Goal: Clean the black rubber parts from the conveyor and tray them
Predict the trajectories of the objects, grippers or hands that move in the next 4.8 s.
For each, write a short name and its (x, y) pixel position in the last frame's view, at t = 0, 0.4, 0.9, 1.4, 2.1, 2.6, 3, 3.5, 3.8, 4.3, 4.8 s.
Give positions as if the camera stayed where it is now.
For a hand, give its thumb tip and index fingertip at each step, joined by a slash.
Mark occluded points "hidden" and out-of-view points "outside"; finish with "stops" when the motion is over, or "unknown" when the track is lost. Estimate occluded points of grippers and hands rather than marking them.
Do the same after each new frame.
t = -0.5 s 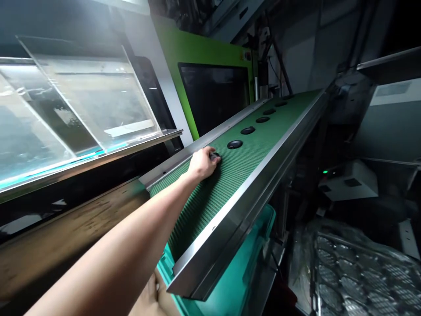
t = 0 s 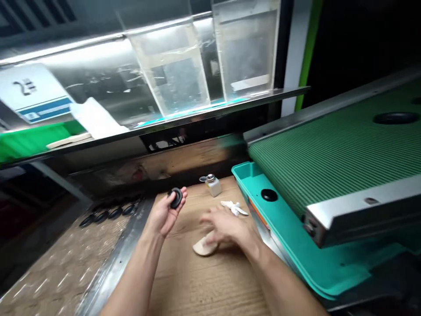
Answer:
black rubber cap: (175, 197) (182, 217) (188, 213) (184, 211) (185, 215) (185, 214) (190, 216) (186, 219) (182, 217) (176, 214) (177, 215)
cream half-round sponge pad: (205, 246) (193, 210) (187, 215) (194, 200) (196, 218) (190, 225) (201, 204) (194, 213) (191, 217) (203, 218) (202, 224)
left hand: (179, 192)/(181, 187) (180, 209)/(185, 204) (186, 209)/(194, 201) (184, 210)/(194, 201) (185, 208)/(192, 201) (188, 210)/(195, 204) (188, 211)/(196, 205) (187, 211)/(196, 204) (189, 210)/(196, 202) (174, 211)/(184, 204) (173, 211)/(185, 204)
right hand: (208, 232)/(205, 219) (191, 216)/(193, 205) (187, 220)/(188, 211) (188, 220)/(188, 211) (193, 215)/(193, 212) (194, 214)/(193, 213) (198, 209)/(199, 203) (196, 211)/(197, 202) (196, 210)/(198, 201) (203, 212)/(204, 213) (201, 216)/(205, 219)

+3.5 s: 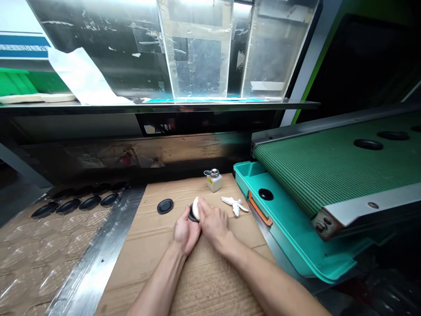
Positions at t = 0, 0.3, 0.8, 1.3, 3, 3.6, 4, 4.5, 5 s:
black rubber cap: (193, 213) (190, 211) (183, 207) (184, 207) hidden hidden hidden (151, 269) (151, 269)
black rubber cap: (266, 194) (266, 194) (266, 194) (266, 194) (256, 173) (191, 207) (191, 212) (195, 212) (202, 219)
cream half-round sponge pad: (197, 208) (194, 212) (205, 214) (204, 219) (210, 227) stops
small white cloth: (235, 205) (235, 205) (235, 205) (235, 205) hidden (221, 196) (221, 202) (209, 202) (200, 210)
left hand: (191, 205)/(200, 198) (193, 204)/(201, 197) (175, 204)/(187, 197) (174, 204)/(187, 198) (268, 176)/(267, 176) (188, 199)/(201, 196) (181, 207)/(197, 207) (183, 203)/(202, 205) (196, 205)/(206, 222)
right hand: (201, 206)/(201, 197) (201, 204)/(201, 195) (207, 207)/(207, 208) (205, 212)/(207, 215) (224, 201)/(223, 195) (223, 197)/(222, 199) (220, 201)/(222, 203) (210, 203)/(208, 203) (203, 214)/(203, 216)

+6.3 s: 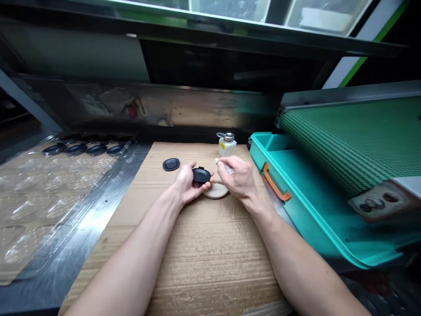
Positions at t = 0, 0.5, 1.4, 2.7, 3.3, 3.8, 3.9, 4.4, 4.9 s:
black rubber cap: (201, 176) (199, 176) (204, 177) (210, 183) (208, 182) (187, 165) (189, 166) (199, 171) (199, 171)
cream half-round sponge pad: (216, 190) (216, 190) (216, 190) (216, 190) (216, 190) (212, 181) (217, 163) (208, 160) (214, 157)
small white cloth: (223, 165) (219, 172) (219, 136) hidden (219, 171) (248, 181) stops
left hand: (198, 165)/(211, 173) (191, 164)/(209, 171) (194, 160)/(213, 176) (204, 162)/(219, 183) (201, 162)/(219, 178) (178, 157)/(193, 156) (184, 158)/(195, 156) (196, 161)/(208, 159) (194, 161)/(206, 159)
right hand: (219, 167)/(215, 168) (217, 169)/(215, 171) (226, 137)/(226, 140) (212, 174)/(214, 179) (220, 169)/(219, 174) (209, 185)/(206, 177) (209, 174)/(208, 166) (202, 175)/(198, 166) (211, 168)/(210, 163)

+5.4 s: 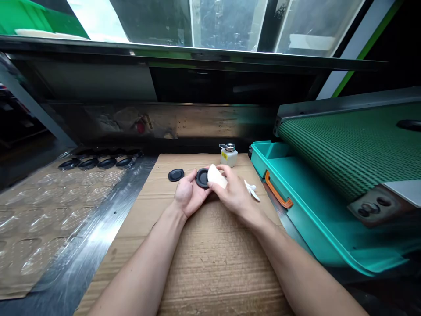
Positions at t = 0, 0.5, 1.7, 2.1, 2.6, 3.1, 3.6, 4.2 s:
black rubber cap: (203, 178) (209, 178) (204, 181) (208, 177) (212, 179) (201, 179) (209, 178) (207, 183)
cream half-round sponge pad: (216, 176) (214, 168) (207, 178) (234, 167) (225, 169) (218, 173) (210, 191) (212, 179)
left hand: (198, 170)/(210, 167) (204, 170)/(216, 166) (204, 171)/(217, 169) (215, 178)/(198, 153) (217, 175)/(195, 153) (190, 173)/(203, 170) (201, 174)/(218, 171) (204, 173)/(218, 170)
right hand: (212, 181)/(215, 169) (212, 175)/(214, 170) (214, 175)/(217, 167) (237, 163)/(237, 163) (228, 164)/(220, 163) (224, 168)/(221, 165) (212, 185)/(208, 183) (219, 173)/(216, 168)

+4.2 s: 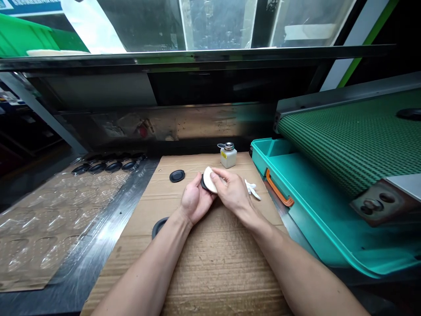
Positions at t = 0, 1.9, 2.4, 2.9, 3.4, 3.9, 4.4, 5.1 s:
black rubber cap: (205, 183) (185, 172) (183, 173) (180, 174) stops
black rubber cap: (410, 114) (410, 114) (410, 114) (399, 90) (200, 176) (206, 176) (199, 177) (207, 182)
cream half-round sponge pad: (210, 179) (220, 184) (212, 177) (211, 185) (211, 194) (212, 198) (211, 196) (204, 200)
small white cloth: (253, 190) (253, 190) (253, 190) (253, 190) (253, 190) (253, 190) (253, 190) (227, 143)
left hand: (202, 173)/(215, 169) (190, 183)/(185, 166) (348, 101)/(334, 99) outside/(420, 78) (204, 168)/(202, 164) (200, 167)/(208, 171) (186, 164)/(200, 167) (197, 169)/(209, 174)
right hand: (216, 173)/(214, 168) (217, 180)/(215, 180) (208, 184)/(212, 187) (212, 177)/(214, 181) (214, 186)/(216, 191) (209, 178)/(210, 189) (214, 184)/(214, 186) (232, 143)/(230, 144)

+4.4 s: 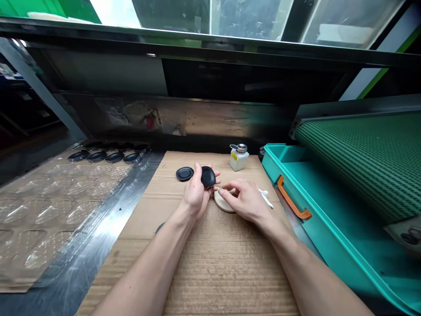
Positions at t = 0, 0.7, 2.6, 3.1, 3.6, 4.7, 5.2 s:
black rubber cap: (208, 177) (214, 184) hidden (220, 189) (221, 187) (217, 182) (219, 182)
small white cloth: (266, 197) (242, 144) (223, 183) (221, 191) (223, 179) (244, 182) (246, 179)
left hand: (198, 162)/(211, 167) (208, 169)/(220, 175) unknown
right hand: (226, 187)/(225, 189) (247, 145)/(244, 146) (226, 190)/(222, 192) (225, 190)/(222, 192) (229, 184)/(224, 183) (245, 175)/(240, 172) (246, 174)/(244, 169)

